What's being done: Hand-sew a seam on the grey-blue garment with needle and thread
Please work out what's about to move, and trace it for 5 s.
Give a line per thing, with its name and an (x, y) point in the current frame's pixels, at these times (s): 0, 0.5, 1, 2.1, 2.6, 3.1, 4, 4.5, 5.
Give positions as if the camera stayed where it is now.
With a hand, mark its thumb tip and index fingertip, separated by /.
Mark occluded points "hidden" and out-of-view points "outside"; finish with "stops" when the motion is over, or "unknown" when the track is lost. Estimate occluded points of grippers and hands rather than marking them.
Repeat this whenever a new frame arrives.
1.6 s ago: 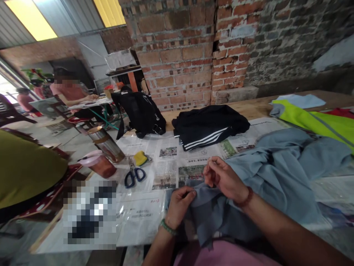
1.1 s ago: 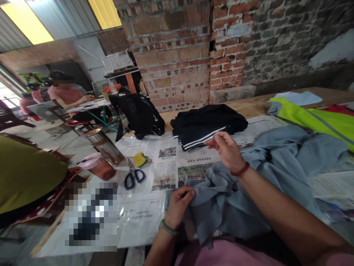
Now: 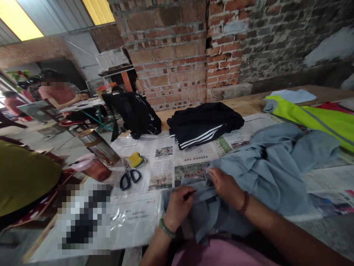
grey-blue garment: (257, 176) (256, 174) (258, 173) (256, 173) (243, 183) (254, 175) (253, 175) (255, 175) (256, 175)
sewing needle with thread: hidden hidden hidden hidden (255, 151) (234, 169) (208, 193) (208, 191) (204, 188)
left hand: (191, 197)/(197, 194) (181, 190)/(190, 179) (182, 188)/(190, 187) (202, 191)/(201, 190) (198, 187)/(199, 193) (200, 186)/(201, 189) (201, 188)/(203, 188) (203, 190)/(207, 191) (199, 188)/(204, 188)
right hand: (212, 177)/(207, 175) (217, 170)/(214, 171) (217, 170)/(213, 171) (220, 166)/(218, 168) (256, 152)/(256, 151) (221, 201)/(220, 206) (208, 193)/(208, 198) (214, 189)/(210, 190) (202, 181)/(203, 186)

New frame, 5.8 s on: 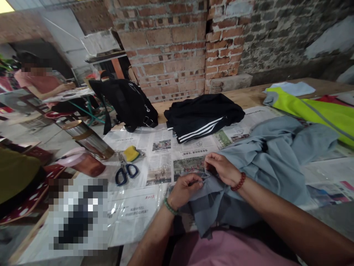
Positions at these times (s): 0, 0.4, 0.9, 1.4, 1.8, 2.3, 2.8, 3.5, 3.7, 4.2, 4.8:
grey-blue garment: (258, 170) (261, 169) (260, 163) (260, 164) (260, 163) (257, 164) (258, 164) (257, 163) stops
sewing needle with thread: (205, 164) (197, 143) (208, 140) (217, 135) (220, 133) (198, 170) (198, 174) (198, 173) stops
left hand: (204, 183)/(202, 184) (199, 180)/(197, 180) (199, 179)/(197, 179) (199, 182)/(197, 179) (200, 182)/(198, 181) (199, 181)/(198, 181) (199, 179)/(198, 180) (198, 175)/(197, 178) (199, 176)/(197, 179) (197, 174)/(195, 177) (197, 174)/(195, 175)
right hand: (204, 160)/(207, 164) (197, 145)/(198, 145) (209, 141)/(209, 140) (218, 134)/(219, 134) (222, 132)/(222, 132) (201, 168)/(198, 172) (204, 172)/(200, 179) (201, 174)/(200, 178) (201, 174)/(200, 179) (201, 163)/(197, 165) (198, 171)/(198, 174)

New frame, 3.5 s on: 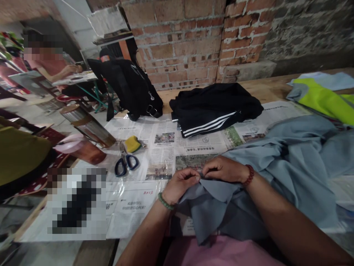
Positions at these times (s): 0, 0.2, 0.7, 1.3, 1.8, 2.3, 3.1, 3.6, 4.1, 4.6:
grey-blue garment: (277, 174) (276, 174) (274, 174) (274, 174) (274, 174) (272, 176) (271, 181) (267, 189) (265, 194) (269, 188)
sewing needle with thread: (201, 175) (201, 175) (200, 175) (199, 174) (206, 163) (210, 152) (210, 159) (206, 150) (203, 142) (200, 193)
right hand: (205, 176)/(202, 180) (204, 178)/(203, 182) (205, 165)/(200, 166) (201, 174)/(201, 177) (210, 157)/(210, 161) (212, 151)/(210, 152) (209, 166)/(207, 170) (204, 159)/(197, 162) (207, 144)/(203, 144) (205, 199)/(203, 205)

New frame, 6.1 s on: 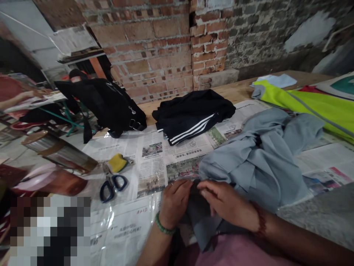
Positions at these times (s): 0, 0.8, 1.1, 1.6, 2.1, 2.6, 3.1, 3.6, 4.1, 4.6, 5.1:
grey-blue garment: (252, 164) (251, 164) (251, 164) (251, 166) (250, 166) (251, 166) (251, 165) (253, 166) (249, 175) (250, 159) (255, 167)
sewing needle with thread: (196, 185) (197, 179) (194, 179) (189, 180) (190, 177) (196, 161) (190, 167) (186, 175) (194, 150) (195, 149) hidden
left hand: (189, 187)/(194, 184) (189, 188)/(194, 184) (189, 187)/(194, 184) (188, 188)/(194, 184) (189, 184)/(191, 178) (192, 187)/(194, 190) (192, 187)/(194, 187) (190, 185)/(192, 186) (192, 188)/(193, 191) (190, 188)/(191, 189) (187, 187)/(187, 189)
right hand: (203, 192)/(196, 192) (200, 181)/(200, 182) (226, 195)/(222, 204) (190, 179)/(188, 181) (191, 172)/(194, 176) (196, 158)/(198, 162) (192, 166)/(187, 168) (191, 169)/(186, 172) (200, 151)/(192, 153) (197, 149)/(192, 151) (211, 171)/(202, 168)

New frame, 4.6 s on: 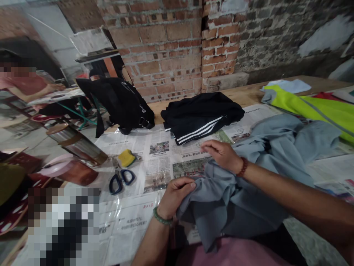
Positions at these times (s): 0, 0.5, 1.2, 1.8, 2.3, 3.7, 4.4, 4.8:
grey-blue garment: (260, 161) (265, 169) (266, 166) (268, 167) (266, 166) (264, 177) (264, 168) (264, 168)
sewing needle with thread: (203, 148) hidden hidden hidden hidden (215, 128) (195, 179) (195, 181)
left hand: (197, 185)/(198, 187) (194, 185)/(194, 187) (208, 200)/(211, 184) (192, 191)/(191, 193) (179, 172)/(177, 164) (194, 187)/(190, 185) (195, 188)/(193, 187) (195, 188)/(193, 188)
right hand: (205, 149)/(200, 150) (218, 171)/(209, 167) (223, 169)/(215, 164) (224, 166)/(218, 162) (224, 165)/(217, 162) (217, 130)/(211, 130) (203, 177)/(196, 187) (204, 178)/(198, 189)

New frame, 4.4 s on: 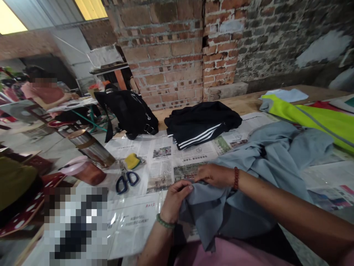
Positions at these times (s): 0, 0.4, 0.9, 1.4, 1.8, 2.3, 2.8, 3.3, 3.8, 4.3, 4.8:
grey-blue garment: (254, 170) (255, 171) (256, 172) (256, 173) (256, 173) (257, 174) (256, 173) (256, 173) (258, 175) (260, 174) (257, 175)
sewing needle with thread: (194, 180) (194, 182) (195, 182) (197, 182) (196, 182) (196, 182) (194, 181) (196, 180) (199, 178) (218, 158) (196, 182)
right hand: (201, 178)/(195, 187) (202, 179)/(197, 189) (199, 183)/(196, 189) (201, 183)/(198, 188) (202, 184)/(198, 189) (201, 184)/(199, 189) (200, 184)/(194, 186) (196, 194)/(195, 187) (201, 178)/(199, 181) (218, 164)/(214, 164) (200, 183)/(197, 186)

